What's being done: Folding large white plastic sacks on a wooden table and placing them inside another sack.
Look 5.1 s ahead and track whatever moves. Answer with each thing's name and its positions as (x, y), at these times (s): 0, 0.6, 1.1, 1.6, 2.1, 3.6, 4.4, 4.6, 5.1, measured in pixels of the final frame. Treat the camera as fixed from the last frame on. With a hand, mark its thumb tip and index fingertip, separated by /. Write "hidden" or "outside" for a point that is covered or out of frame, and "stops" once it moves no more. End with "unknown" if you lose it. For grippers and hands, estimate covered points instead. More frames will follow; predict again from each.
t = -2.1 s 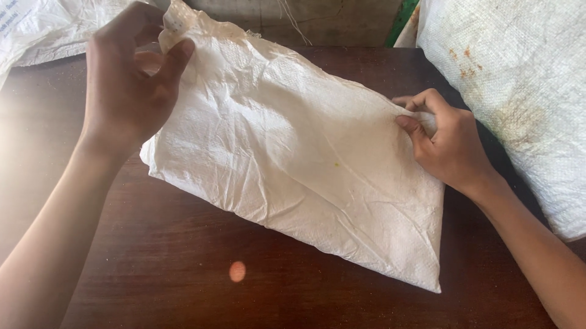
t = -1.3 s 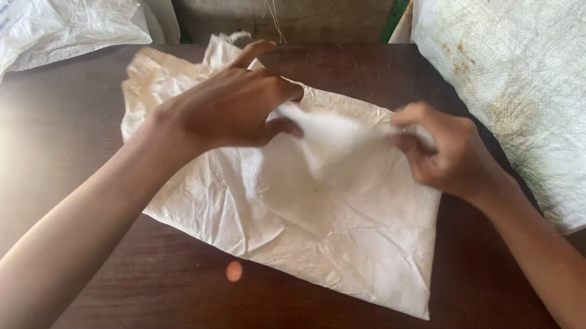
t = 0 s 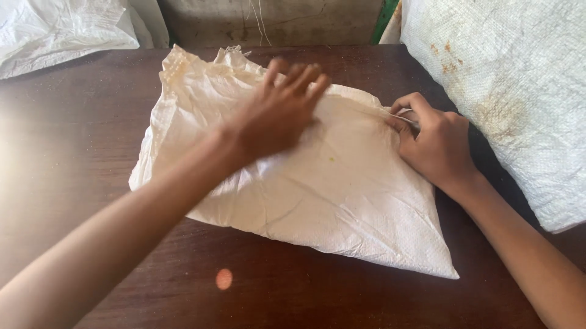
left hand: (325, 122)/(324, 80) (310, 181)/(317, 119) (309, 180)/(317, 121) (281, 150)/(289, 97) (282, 155)/(295, 102) (301, 225)/(328, 171) (287, 184)/(289, 192) (286, 181)/(289, 192) (278, 162)/(280, 172)
right hand: (391, 115)/(399, 110) (399, 114)/(384, 108) (311, 225)/(304, 160) (312, 227)/(304, 163) (304, 239)/(299, 171) (347, 180)/(329, 147) (402, 168)/(341, 166) (402, 165)/(341, 165) (391, 179)/(335, 167)

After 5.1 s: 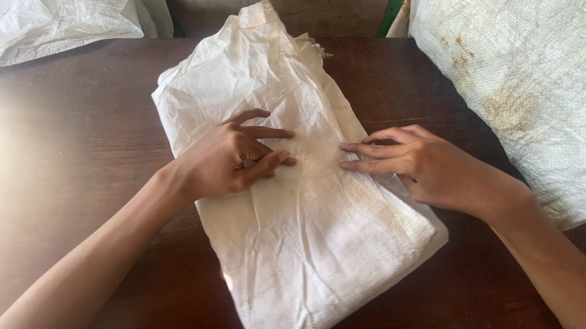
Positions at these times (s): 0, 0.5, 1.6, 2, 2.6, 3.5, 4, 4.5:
left hand: (282, 160)/(284, 170) (281, 152)/(268, 168) (271, 143)/(273, 156) (271, 159)/(278, 162) (285, 172)/(305, 123) (288, 179)/(306, 131) (289, 189)/(308, 143) (292, 194)/(311, 157)
right hand: (396, 178)/(340, 165) (382, 211)/(331, 173) (382, 180)/(348, 142) (358, 162)/(374, 120) (371, 156)/(357, 109) (387, 149)/(348, 145) (364, 174)/(338, 176) (359, 202)/(329, 188)

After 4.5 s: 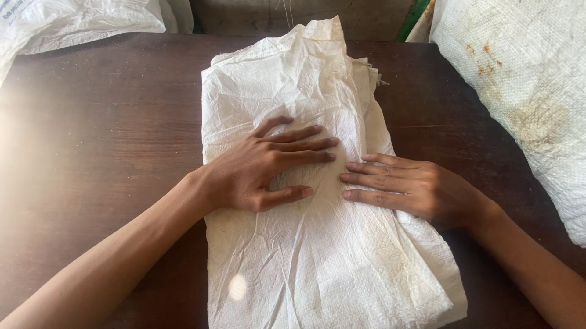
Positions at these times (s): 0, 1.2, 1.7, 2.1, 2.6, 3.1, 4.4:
white woven plastic sack: (313, 178) (344, 117) (330, 188) (322, 181) (326, 189) (341, 156) (330, 148)
left hand: (309, 194)/(328, 157) (297, 156)/(294, 111) (263, 241)/(287, 206) (248, 266)/(290, 179) (256, 243)/(278, 201) (260, 165)/(257, 158) (346, 175)/(347, 111)
right hand: (374, 205)/(346, 190) (389, 147)/(393, 133) (408, 207)/(388, 181) (390, 216)/(352, 197) (387, 212)/(370, 201) (414, 184)/(404, 182) (406, 176)/(403, 151)

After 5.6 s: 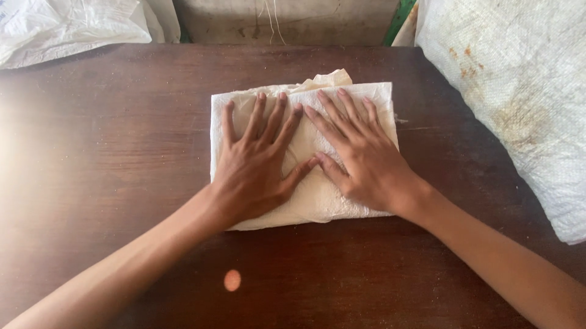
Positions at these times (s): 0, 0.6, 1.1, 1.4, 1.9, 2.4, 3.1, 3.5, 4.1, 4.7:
left hand: (315, 161)/(296, 100) (297, 154)/(277, 95) (293, 152)/(279, 100) (295, 151)/(279, 98) (280, 131)/(260, 89) (286, 129)/(269, 83) (285, 131)/(268, 82) (295, 145)/(287, 98) (295, 142)/(269, 88) (292, 134)/(268, 85)
right hand: (318, 153)/(309, 108) (315, 155)/(304, 109) (305, 156)/(296, 112) (285, 132)/(285, 82) (287, 129)/(284, 89) (287, 132)/(277, 97) (298, 137)/(296, 85) (298, 133)/(288, 90) (296, 144)/(288, 94) (310, 126)/(305, 80)

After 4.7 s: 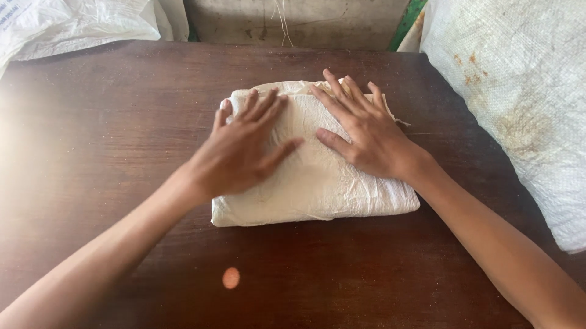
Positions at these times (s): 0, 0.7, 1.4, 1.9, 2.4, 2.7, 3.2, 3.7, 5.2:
left hand: (301, 139)/(278, 90) (289, 140)/(267, 89) (307, 164)/(295, 106) (306, 159)/(288, 101) (308, 161)/(288, 102) (302, 158)/(289, 104) (303, 158)/(289, 103) (326, 186)/(302, 125) (301, 169)/(289, 112)
right hand: (319, 131)/(314, 86) (318, 133)/(314, 90) (316, 131)/(313, 80) (304, 148)/(302, 96) (322, 127)/(317, 82) (308, 178)/(302, 124) (319, 193)/(310, 136) (314, 191)/(305, 140) (314, 188)/(304, 138)

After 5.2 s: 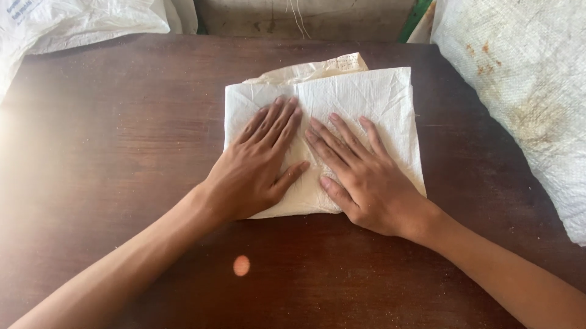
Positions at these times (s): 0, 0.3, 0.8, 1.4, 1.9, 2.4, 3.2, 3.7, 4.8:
white woven plastic sack: (322, 143) (320, 146) (321, 147) (320, 149) (317, 148) (308, 145) (347, 138) (336, 164) (350, 186)
left hand: (306, 163)/(293, 105) (305, 168)/(293, 109) (309, 171)/(294, 110) (308, 171)/(303, 113) (310, 172)/(299, 116) (308, 168)/(274, 122) (235, 171)/(275, 96) (295, 182)/(297, 148) (301, 222)/(304, 208)
right hand: (319, 182)/(309, 132) (327, 181)/(322, 118) (353, 140)/(353, 83) (350, 150)/(346, 99) (351, 151)/(347, 100) (324, 220)/(311, 159) (416, 149)/(412, 138) (412, 172)/(391, 155) (400, 235)/(389, 218)

